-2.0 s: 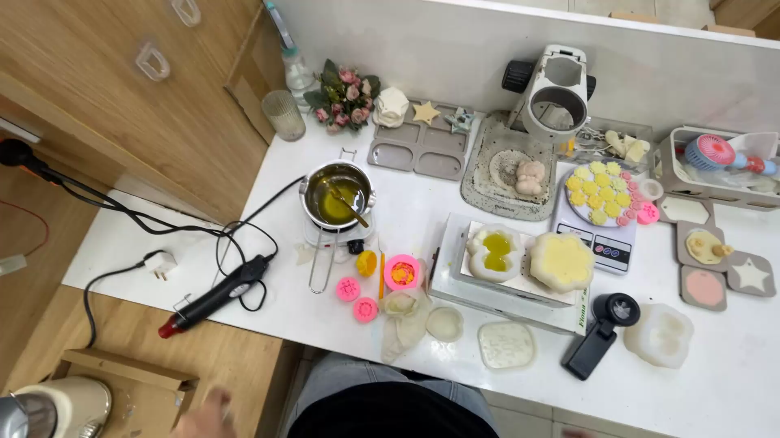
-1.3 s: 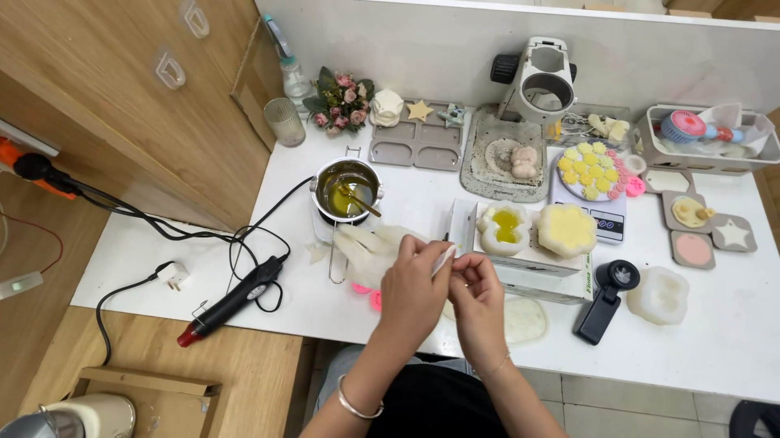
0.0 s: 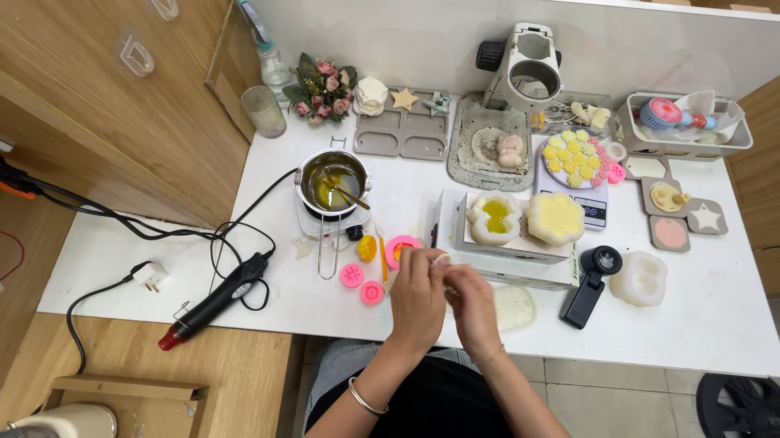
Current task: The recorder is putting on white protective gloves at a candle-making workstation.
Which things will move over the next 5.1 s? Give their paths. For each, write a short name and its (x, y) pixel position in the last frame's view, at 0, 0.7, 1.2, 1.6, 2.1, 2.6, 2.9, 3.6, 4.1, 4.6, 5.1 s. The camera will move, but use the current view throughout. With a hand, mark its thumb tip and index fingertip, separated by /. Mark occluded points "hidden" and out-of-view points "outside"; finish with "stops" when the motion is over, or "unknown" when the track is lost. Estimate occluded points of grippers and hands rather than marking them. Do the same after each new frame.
white latex glove: (436, 260) (429, 250) (406, 236) (425, 288) (417, 287) (409, 285) (416, 276) (419, 288) (458, 285) (453, 282) (440, 299)
left hand: (441, 259)/(439, 257) (425, 306)/(430, 295) (418, 305)/(415, 303) (395, 266)/(389, 259) (384, 253)/(381, 252) (352, 252)/(352, 247) (363, 260)/(335, 236) (443, 331)/(428, 332) (454, 351)/(435, 351) (458, 351)/(450, 342) (372, 243)/(391, 243)
right hand: (455, 273)/(443, 275) (426, 262)/(422, 237) (416, 286)/(401, 282) (447, 296)/(423, 290) (451, 287)/(424, 281) (451, 284)/(423, 271) (452, 269)/(413, 254) (437, 298)/(423, 296) (467, 278)/(455, 267) (492, 259)/(442, 242) (449, 286)/(406, 262)

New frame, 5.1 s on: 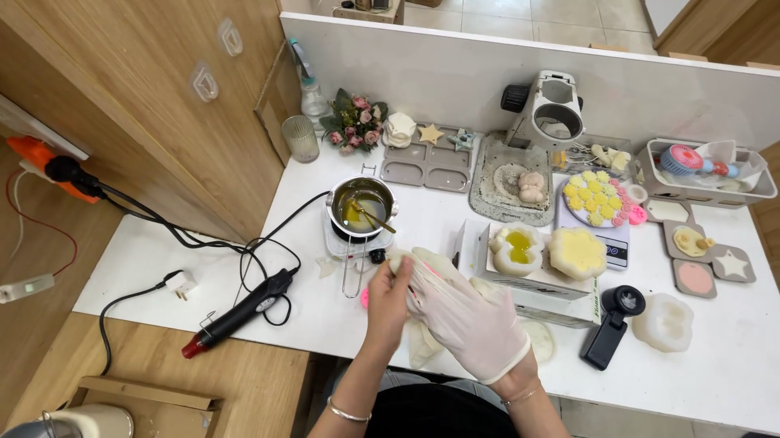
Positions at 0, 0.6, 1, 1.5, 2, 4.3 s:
white latex glove: (469, 316) (471, 313) (456, 277) (464, 269) (439, 249) (471, 265)
left hand: (405, 259)/(422, 261) (396, 253)/(393, 247) (482, 339)/(472, 320) (487, 325)/(460, 329) (461, 292)/(432, 316) (470, 326)/(459, 319)
right hand: (480, 302)/(439, 278) (495, 283)/(455, 259) (484, 263)/(449, 238) (465, 261)/(451, 240) (452, 234)/(430, 220) (473, 242)/(478, 212)

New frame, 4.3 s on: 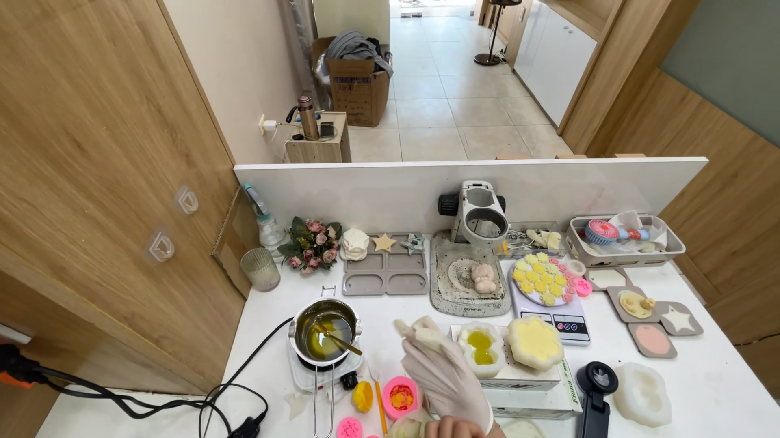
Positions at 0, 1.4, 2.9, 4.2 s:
white latex glove: (444, 371) (494, 387) (461, 347) (518, 348)
left hand: (459, 437)/(447, 432) (393, 370)/(396, 349) (538, 425)/(533, 423) (481, 404)/(473, 403)
right hand: (437, 355)/(435, 322) (539, 332)/(456, 295) (478, 291)/(414, 284) (587, 311)/(514, 242)

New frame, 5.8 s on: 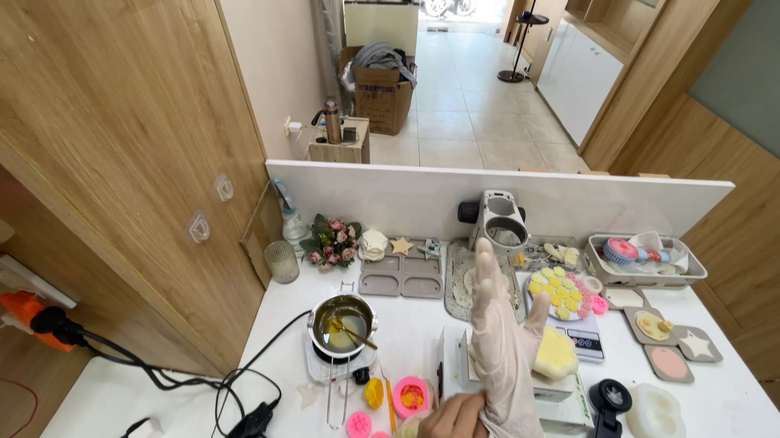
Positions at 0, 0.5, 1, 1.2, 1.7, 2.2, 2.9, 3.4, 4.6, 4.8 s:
white latex glove: (506, 347) (534, 340) (554, 344) (530, 340) (497, 343) outside outside (514, 429) (501, 365) (497, 361)
white latex glove: (411, 428) (411, 428) (411, 428) (411, 428) (411, 428) (411, 428) (431, 432) (414, 355) (407, 358) (404, 361)
left hand: (481, 414)/(478, 393) (588, 404)/(552, 335) unknown
right hand: (548, 295)/(488, 247) (604, 326)/(562, 259) (623, 316)/(574, 253) (590, 311)/(539, 256) (526, 317)/(486, 271) (556, 398)/(533, 411) outside (460, 407)/(451, 385) (440, 330)/(439, 329) (435, 325)/(438, 326)

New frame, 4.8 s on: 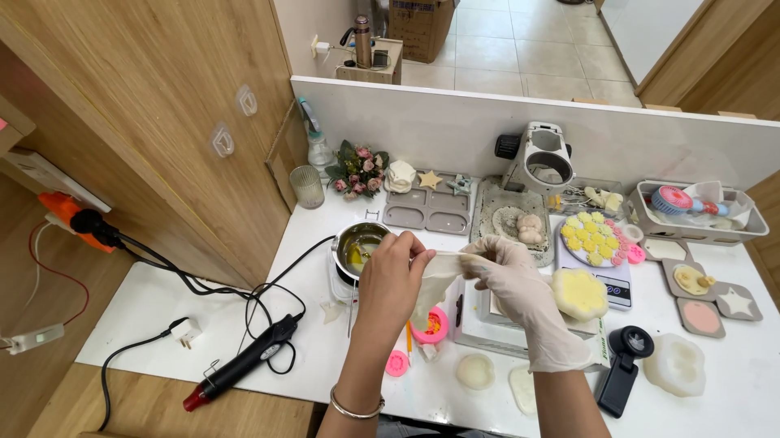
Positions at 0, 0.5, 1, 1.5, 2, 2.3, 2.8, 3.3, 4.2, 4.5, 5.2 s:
white latex glove: (524, 298) (527, 304) (507, 317) (518, 322) (504, 332) (489, 347) (488, 347) (497, 353) (541, 325) (518, 315) (491, 357)
white latex glove: (435, 282) (443, 293) (381, 262) (376, 283) (383, 341) (421, 282) (449, 290) (460, 309) (450, 286) (453, 294) (439, 292)
left hand: (432, 251)/(417, 257) (433, 266)/(424, 256) (444, 280)/(444, 275) (455, 286)/(453, 276) (459, 316)/(454, 320) (441, 305)/(438, 307) (448, 293)/(456, 280) (480, 320)/(482, 313) (451, 274)/(467, 259) (452, 291)/(453, 275) (439, 269)/(475, 280)
right hand: (463, 258)/(465, 260) (469, 266)/(472, 266) (448, 291)/(451, 280) (469, 274)/(471, 276) (468, 298)/(467, 297) (455, 321)/(455, 321) (454, 320)/(455, 317) (465, 327)/(468, 325) (499, 267)/(509, 238) (496, 250)/(483, 252) (444, 309)/(459, 286)

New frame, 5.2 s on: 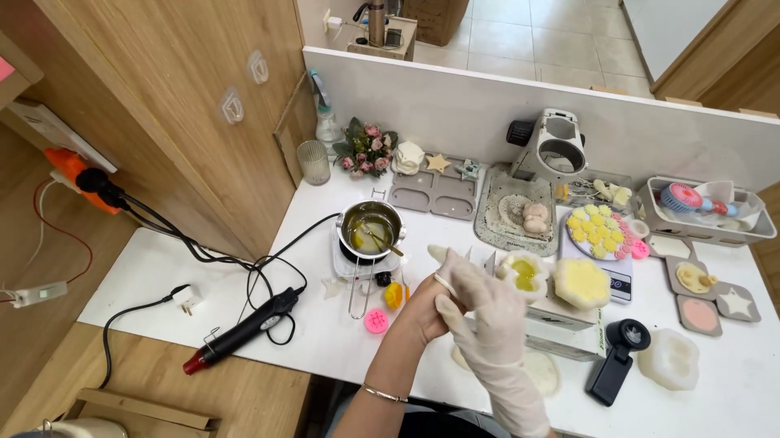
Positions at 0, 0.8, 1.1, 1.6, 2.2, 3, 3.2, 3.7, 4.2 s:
white latex glove: (497, 338) (507, 345) (506, 313) (537, 289) (479, 347) (479, 364) (483, 378) (609, 332) (595, 335)
white latex glove: (453, 270) (448, 275) (443, 291) (458, 284) (445, 263) (457, 252) (472, 258) (486, 267) (506, 270)
left hand: (447, 251)/(481, 264) (431, 253)/(464, 263) (430, 268)/(457, 270) (433, 259)/(478, 251) (417, 249)/(448, 230) (430, 220)/(475, 225) (424, 222)/(502, 200) (453, 216)/(547, 199) (475, 269)/(548, 214)
right hand: (452, 290)/(469, 267) (472, 293)/(478, 286) (471, 254)/(446, 261) (515, 231)/(507, 235) (440, 300)/(443, 295) (432, 318)/(439, 320) (434, 331)/(441, 323) (598, 261)/(605, 237) (585, 247)/(568, 226)

